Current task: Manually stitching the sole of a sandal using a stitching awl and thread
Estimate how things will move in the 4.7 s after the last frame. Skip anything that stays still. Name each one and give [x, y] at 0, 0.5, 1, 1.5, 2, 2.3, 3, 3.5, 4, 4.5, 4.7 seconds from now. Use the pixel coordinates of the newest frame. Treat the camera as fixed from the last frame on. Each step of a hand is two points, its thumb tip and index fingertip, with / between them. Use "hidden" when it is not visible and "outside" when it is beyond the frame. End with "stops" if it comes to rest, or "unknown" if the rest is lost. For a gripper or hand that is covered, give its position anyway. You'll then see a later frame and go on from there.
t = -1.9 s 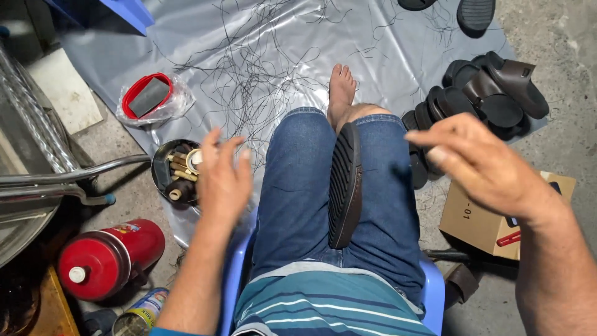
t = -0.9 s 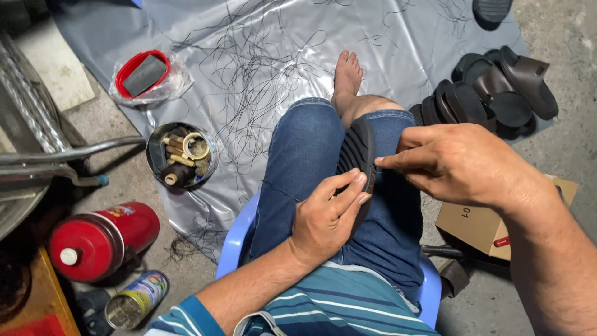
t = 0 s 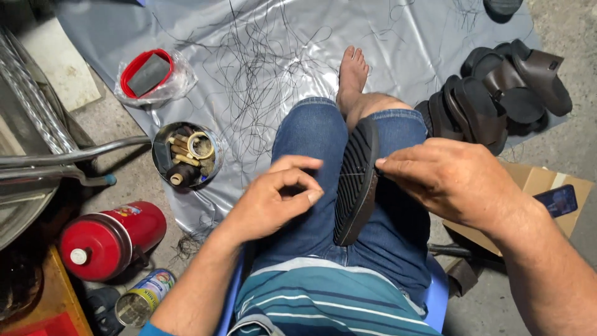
brown slide sandal with black sole: [356, 182] [356, 184] [357, 194] [356, 195] [357, 195] [359, 190] [357, 186] [359, 188] [358, 192] [360, 186] [360, 186]
wooden-handled stitching awl: [384, 171] [381, 171] [427, 154] [409, 170] [400, 191] [398, 180] [396, 153] [426, 163] [412, 176] [429, 158] [426, 185]
left hand: [316, 196]/[318, 195] [354, 181]/[354, 156] [372, 187]/[375, 147] [364, 169]/[373, 159] [359, 176]/[369, 168] [367, 196]/[375, 185] [340, 249]/[349, 254] [358, 209]/[355, 162] [355, 182]/[359, 158] [307, 175]/[320, 170] [237, 157]/[226, 156]
right hand: [395, 179]/[377, 165] [389, 177]/[372, 163] [464, 173]/[412, 146] [381, 166]/[372, 167] [376, 195]/[371, 191] [380, 185]/[386, 179] [387, 150]/[377, 145] [394, 165]/[388, 161] [402, 175]/[385, 168] [420, 175]/[419, 127] [433, 198]/[409, 174]

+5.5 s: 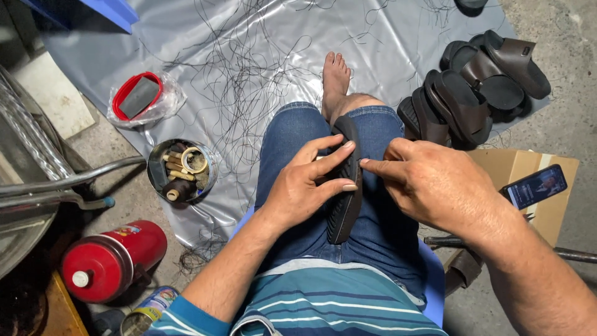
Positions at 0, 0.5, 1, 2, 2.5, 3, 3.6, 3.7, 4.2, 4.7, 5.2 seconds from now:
brown slide sandal with black sole: [345, 182] [341, 180] [339, 178] [343, 195] [347, 195] [347, 203] [346, 197] [345, 197] [343, 196] [340, 196] [341, 191]
wooden-handled stitching awl: [375, 169] [366, 167] [368, 172] [402, 171] [400, 177] [403, 168] [398, 169] [396, 169] [375, 168] [372, 204] [394, 163]
left hand: [351, 188]/[352, 147] [349, 188]/[346, 144] [335, 196]/[342, 188] [352, 190]/[356, 146] [360, 173]/[363, 168] [364, 187]/[365, 172] [358, 172]/[358, 166] [354, 173]/[356, 164] [349, 166]/[349, 157] [320, 194]/[323, 193] [337, 199]/[333, 160]
right hand: [385, 180]/[362, 161] [368, 173]/[363, 165] [365, 178]/[357, 163] [426, 188]/[384, 161] [409, 187]/[379, 157] [383, 168]/[378, 164] [366, 168]/[362, 160] [366, 168]/[363, 162] [370, 172]/[362, 159] [351, 201]/[350, 198] [372, 158]/[370, 170]

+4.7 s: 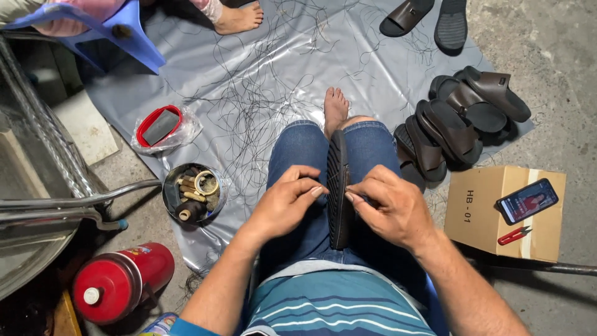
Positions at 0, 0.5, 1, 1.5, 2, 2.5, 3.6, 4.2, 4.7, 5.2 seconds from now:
brown slide sandal with black sole: [338, 190] [340, 188] [345, 186] [345, 186] [345, 186] [345, 186] [345, 186] [382, 168] [386, 162] [378, 171]
wooden-handled stitching awl: [366, 196] [383, 161] [386, 167] [402, 166] [414, 166] [427, 166] [408, 167] hidden hidden hidden
red thread snips: [513, 235] [513, 235] [513, 235] [517, 234] [520, 240] [417, 154] [391, 158] [425, 168] [420, 166] [428, 144]
left hand: [320, 190]/[324, 190] [336, 195]/[331, 162] [313, 180]/[321, 177] [289, 165]/[291, 154] [355, 169]/[355, 155] [349, 163]/[351, 157] [310, 143]/[319, 145] [386, 172]/[389, 167] [396, 167]/[396, 165] [376, 158]/[377, 156]
right hand: [347, 194]/[347, 192] [364, 157]/[362, 168] [362, 161]/[360, 159] [508, 238]/[515, 231] [513, 238]/[524, 237] [407, 166]/[409, 143] [376, 169]/[377, 151] [423, 180]/[417, 160] [417, 174]/[412, 158] [415, 152]/[415, 136]

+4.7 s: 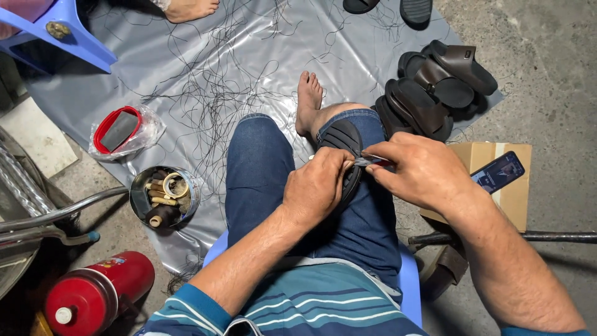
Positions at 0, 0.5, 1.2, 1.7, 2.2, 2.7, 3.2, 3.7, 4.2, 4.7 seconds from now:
brown slide sandal with black sole: [343, 157] [338, 165] [327, 149] [322, 155] [291, 167] [337, 136] [390, 5] stops
brown slide sandal with black sole: [373, 143] [373, 143] [373, 143] [373, 143] [373, 143] [373, 143] [373, 143] [373, 143] [373, 143] [381, 94]
wooden-handled stitching awl: hidden hidden [411, 221] [373, 217] [341, 213] hidden hidden hidden hidden hidden
red thread snips: [371, 162] [375, 138] [395, 219] [360, 242] [330, 208] [395, 126] [419, 66] [515, 218] [497, 210] [494, 208]
left hand: [349, 163]/[350, 161] [327, 157]/[329, 153] [317, 201]/[327, 190] [311, 225]/[315, 197] [284, 204]/[306, 199] [320, 159]/[320, 150] [366, 191]/[373, 151] [302, 199]/[303, 193] [277, 163]/[281, 148] [309, 180]/[311, 164]
right hand: [372, 168]/[368, 151] [367, 147]/[367, 128] [379, 230]/[383, 216] [348, 244]/[338, 241] [309, 220]/[314, 181] [381, 126]/[383, 135] [423, 58]/[416, 67] [524, 207]/[519, 212] [497, 208]/[487, 217] [379, 146]/[384, 147]

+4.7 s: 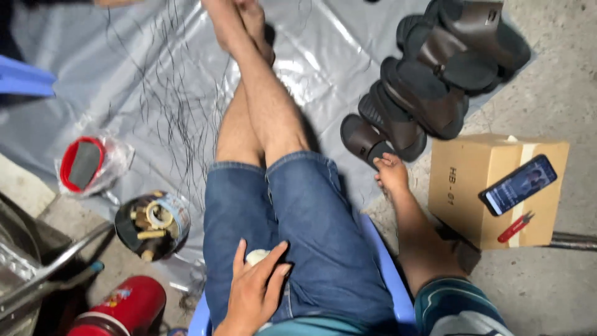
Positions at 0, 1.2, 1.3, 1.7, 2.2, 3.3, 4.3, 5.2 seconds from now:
brown slide sandal with black sole: [367, 141] [237, 305] [237, 311] [241, 328] [243, 308] [247, 294] [260, 305] [260, 305]
wooden-handled stitching awl: hidden hidden hidden hidden [285, 324] [296, 312] outside [290, 324]
black stitching thread: hidden hidden hidden hidden hidden hidden outside [245, 322]
left hand: [283, 268]/[283, 244] outside/[242, 288] [252, 326]/[237, 287] outside/[255, 305] outside/[263, 300] [284, 331]/[271, 294] outside [228, 325]/[229, 312]
right hand: [376, 158]/[383, 154] [273, 258]/[281, 253] [272, 280]/[278, 246] [293, 299]/[288, 266] [303, 333]/[282, 322] [308, 319]/[291, 312] outside outside/[279, 315]

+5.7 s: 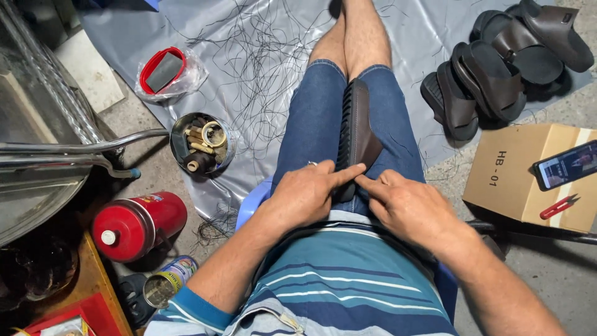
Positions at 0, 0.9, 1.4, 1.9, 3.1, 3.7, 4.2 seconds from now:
wooden-handled stitching awl: [366, 187] [460, 183] [494, 192] hidden hidden hidden hidden
black stitching thread: [343, 182] [131, 210] outside outside [228, 157] [343, 115] [180, 163]
left hand: [328, 189]/[359, 169] outside outside outside [181, 191]/[188, 203] [270, 143]/[277, 135] [178, 162]/[183, 157]
right hand: [376, 201]/[358, 180] [442, 194]/[454, 174] [467, 185]/[470, 183] [380, 140]/[380, 123] outside outside [339, 47]/[322, 31]

